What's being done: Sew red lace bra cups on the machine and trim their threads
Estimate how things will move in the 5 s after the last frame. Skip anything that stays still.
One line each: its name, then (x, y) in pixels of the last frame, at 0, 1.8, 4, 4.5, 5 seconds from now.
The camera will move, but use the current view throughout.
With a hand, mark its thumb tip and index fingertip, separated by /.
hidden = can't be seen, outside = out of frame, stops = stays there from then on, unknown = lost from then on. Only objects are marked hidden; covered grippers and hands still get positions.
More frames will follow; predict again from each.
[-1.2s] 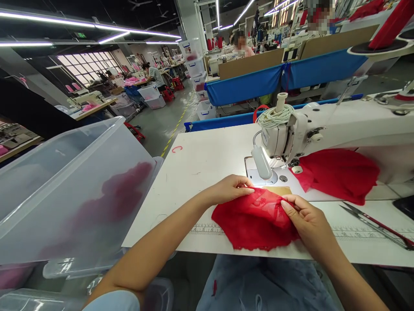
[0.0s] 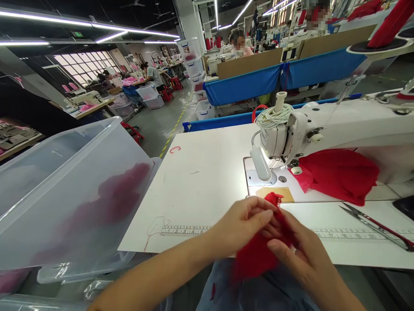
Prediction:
left hand: (273, 210)/(275, 212) (259, 206)/(256, 214) unknown
right hand: (267, 227)/(265, 212) (265, 243)/(265, 215) unknown

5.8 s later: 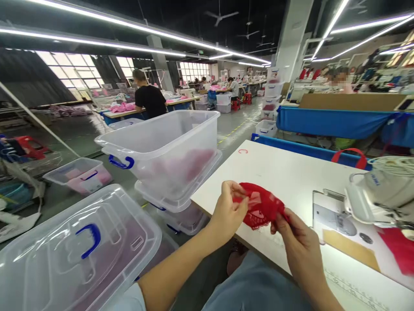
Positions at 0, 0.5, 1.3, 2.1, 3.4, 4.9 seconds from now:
red lace bra cup: (259, 206) (285, 223) (305, 240) (316, 245) (319, 244) (319, 258)
left hand: (253, 200)/(245, 191) (298, 215)/(285, 213) (314, 224)/(309, 235) (312, 217)/(308, 223) (337, 240)/(310, 237) (339, 230)/(313, 236)
right hand: (274, 214)/(269, 219) (323, 210)/(310, 203) (309, 226)/(305, 229) (331, 226)/(324, 233) (327, 242)/(319, 238) (321, 247)/(324, 248)

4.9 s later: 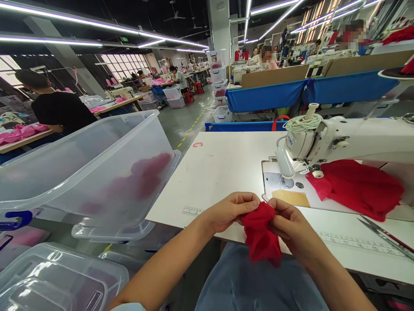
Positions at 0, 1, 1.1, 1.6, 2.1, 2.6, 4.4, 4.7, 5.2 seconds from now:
red lace bra cup: (261, 232) (260, 235) (260, 231) (262, 224) (262, 225) (262, 224) (284, 189) (287, 184) (288, 182)
left hand: (267, 202)/(255, 213) (270, 207)/(260, 212) (269, 201)/(258, 208) (268, 189)/(256, 201) (271, 195)/(259, 208) (272, 200)/(262, 203) (280, 177)/(279, 180) (282, 176)/(279, 178) (279, 177)/(278, 182)
right hand: (263, 219)/(267, 217) (264, 220)/(262, 220) (261, 217)/(262, 218) (263, 210)/(262, 206) (266, 213)/(265, 208) (267, 210)/(265, 207) (299, 190)/(286, 190) (299, 190)/(286, 186) (302, 187)/(288, 185)

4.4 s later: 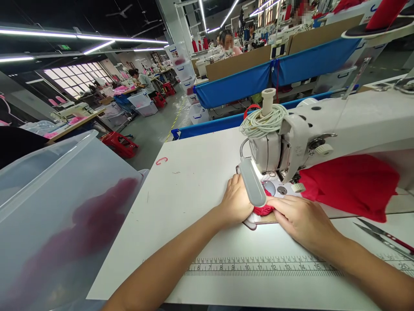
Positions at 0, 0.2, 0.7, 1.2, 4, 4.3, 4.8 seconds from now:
red lace bra cup: (265, 207) (267, 199) (268, 196) (271, 191) stops
right hand: (282, 206)/(268, 208) (283, 205)/(267, 201) (285, 202)/(269, 200) (288, 198)/(276, 196) (275, 193)/(267, 192) (278, 198)/(268, 204) (283, 201)/(272, 206)

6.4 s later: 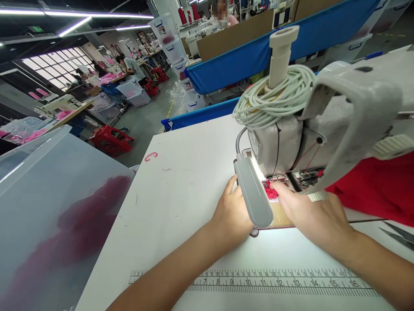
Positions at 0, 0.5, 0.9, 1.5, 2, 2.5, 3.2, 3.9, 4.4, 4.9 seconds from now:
left hand: (253, 203)/(262, 209) (256, 206)/(263, 202) (255, 194)/(257, 195) unknown
right hand: (291, 192)/(277, 190) (297, 195)/(275, 194) (281, 194)/(272, 194) (273, 193)/(273, 198) (279, 192)/(273, 196) (285, 190)/(296, 199) (286, 189)/(283, 196) (285, 199)/(268, 195) (281, 205)/(272, 211) (286, 204)/(267, 204)

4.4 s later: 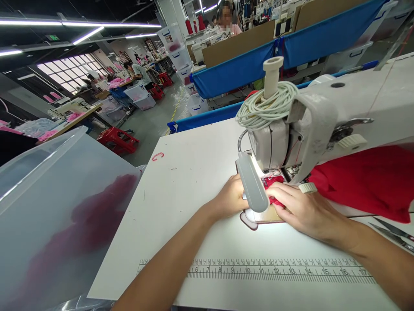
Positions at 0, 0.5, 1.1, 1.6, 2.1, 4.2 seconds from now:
left hand: (264, 201)/(262, 203) (254, 195)/(256, 203) (257, 202)/(251, 211) (258, 198)/(261, 213) unknown
right hand: (279, 200)/(270, 206) (283, 199)/(266, 200) (291, 203)/(274, 204) (295, 201)/(277, 201) (292, 192)/(279, 194) (277, 185)/(276, 186)

